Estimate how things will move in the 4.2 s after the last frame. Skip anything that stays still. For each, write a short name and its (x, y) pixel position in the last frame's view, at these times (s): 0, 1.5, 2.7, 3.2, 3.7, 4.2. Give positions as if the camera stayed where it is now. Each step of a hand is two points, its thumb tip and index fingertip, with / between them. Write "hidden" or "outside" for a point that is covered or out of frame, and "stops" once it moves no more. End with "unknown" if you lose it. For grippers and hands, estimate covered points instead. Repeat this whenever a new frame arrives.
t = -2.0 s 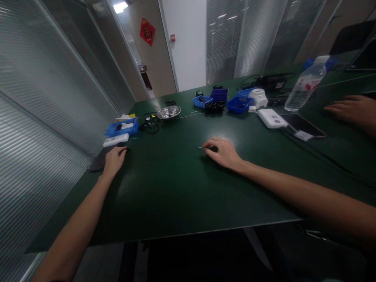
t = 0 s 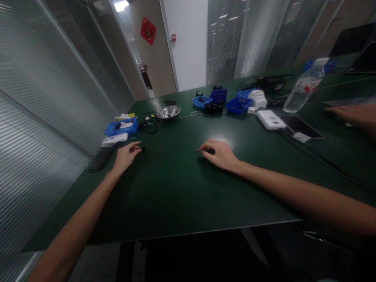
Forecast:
small black-handled screwdriver: (207, 150) (208, 157) (216, 144) (214, 145) (215, 146) (210, 151)
small black plastic part: (140, 149) (196, 156) (199, 151) (125, 150) (118, 150) (153, 151)
left hand: (141, 150)/(142, 144) (195, 156)/(198, 154) (197, 154)/(200, 151) (125, 152)/(126, 148) (118, 152)/(117, 149) (154, 152)/(157, 148)
right hand: (204, 152)/(200, 152) (205, 158)/(201, 155) (213, 146)/(210, 145) (211, 147)/(209, 146) (211, 147)/(208, 146) (207, 153)/(203, 149)

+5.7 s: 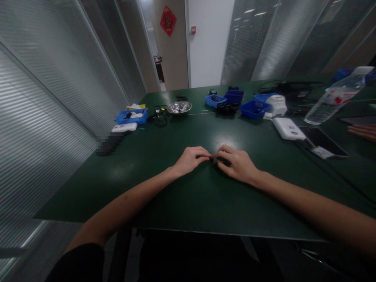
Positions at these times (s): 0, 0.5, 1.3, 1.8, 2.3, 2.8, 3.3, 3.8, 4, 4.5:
small black-handled screwdriver: (223, 161) (222, 160) (224, 160) (222, 161) (217, 159) (223, 154) (225, 151) (223, 152) stops
small black plastic part: (209, 159) (210, 159) (207, 159) (208, 160) (208, 160) (205, 157) (210, 158) (149, 145) (127, 145) (141, 144)
left hand: (209, 159)/(213, 159) (210, 160)/(214, 157) (207, 157)/(212, 157) (208, 158)/(213, 159) (210, 160)/(214, 159) (210, 163)/(214, 147) (211, 163)/(214, 160) (151, 148)/(153, 142) (130, 146)/(131, 145) (141, 144)/(143, 142)
right hand: (218, 162)/(213, 159) (218, 162)/(215, 159) (221, 162)/(219, 160) (219, 163)/(216, 161) (219, 163)/(215, 162) (219, 156)/(217, 155) stops

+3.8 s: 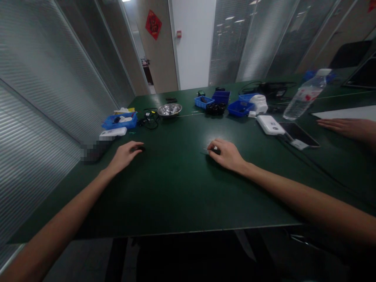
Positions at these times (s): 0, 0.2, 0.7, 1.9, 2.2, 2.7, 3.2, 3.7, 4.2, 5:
small black plastic part: (140, 149) (117, 151) (132, 149) (196, 154) (196, 155) (196, 155) (197, 156) (197, 155) (197, 155) (122, 147)
left hand: (142, 151)/(145, 146) (120, 151)/(121, 150) (131, 149)/(134, 147) (197, 156)/(202, 150) (196, 156)/(202, 153) (195, 155)/(201, 154) (197, 156)/(202, 155) (198, 157)/(203, 152) (199, 156)/(203, 151) (125, 148)/(125, 144)

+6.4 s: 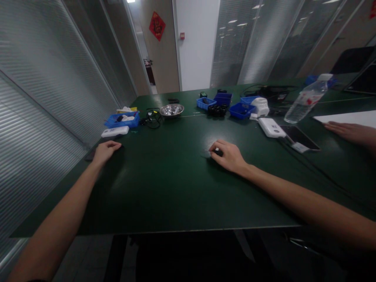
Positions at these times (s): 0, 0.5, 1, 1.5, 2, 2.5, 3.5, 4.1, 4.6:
small black-handled screwdriver: (217, 152) (217, 152) (216, 152) (214, 153) (214, 153) (215, 153) (203, 163) (199, 167) (197, 169)
small black plastic part: (119, 146) (121, 145) (120, 146) (121, 147) (122, 146) (123, 148) (180, 165) (180, 166) (182, 168)
left hand: (121, 145)/(120, 145) (122, 146)/(122, 144) (122, 146)/(122, 145) (119, 147)/(123, 145) (122, 148)/(126, 146) (123, 150)/(126, 146) (184, 169)/(187, 157) (185, 170)/(187, 167) (188, 173)/(189, 169)
right hand: (213, 153)/(211, 153) (213, 154)/(211, 153) (212, 154)/(211, 153) (211, 154)/(210, 153) (211, 154)/(209, 154) (211, 155)/(209, 154) (199, 164)/(196, 162) (197, 170)/(192, 167) (194, 172)/(189, 169)

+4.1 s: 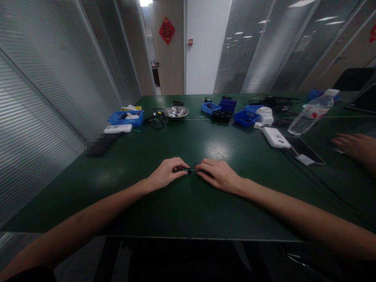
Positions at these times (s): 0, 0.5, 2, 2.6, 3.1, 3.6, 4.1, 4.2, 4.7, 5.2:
small black-handled screwdriver: (203, 172) (201, 173) (208, 164) stops
small black plastic part: (183, 169) (185, 171) (190, 168) (185, 168) (182, 165) (185, 169) (131, 143) (124, 144) stops
left hand: (188, 174)/(191, 170) (191, 177)/(193, 173) (191, 172)/(196, 167) (188, 173)/(192, 169) (186, 166)/(188, 165) (186, 173)/(190, 170) (136, 145)/(136, 143) (128, 146)/(128, 144) (125, 144)/(126, 142) (123, 144)/(128, 143)
right hand: (200, 174)/(195, 171) (198, 176)/(192, 172) (204, 164)/(202, 163) (204, 166)/(201, 164) stops

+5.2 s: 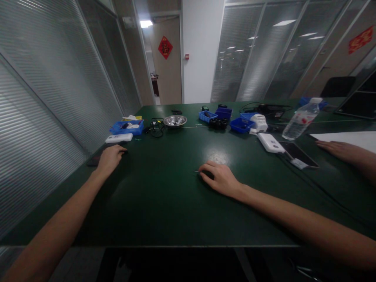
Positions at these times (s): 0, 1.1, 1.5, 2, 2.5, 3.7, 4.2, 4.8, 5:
left hand: (124, 153)/(129, 152) (123, 152)/(126, 148) (124, 153)/(126, 149) (124, 152)/(124, 151) (124, 152)/(122, 151) (125, 151)/(121, 149) (125, 153)/(122, 153) stops
right hand: (203, 175)/(200, 173) (203, 175)/(200, 173) (203, 174)/(200, 173) (203, 175)/(200, 173) (203, 175)/(200, 172) (203, 174)/(199, 173) (202, 174)/(200, 173) (202, 175)/(199, 171) (202, 175)/(196, 166)

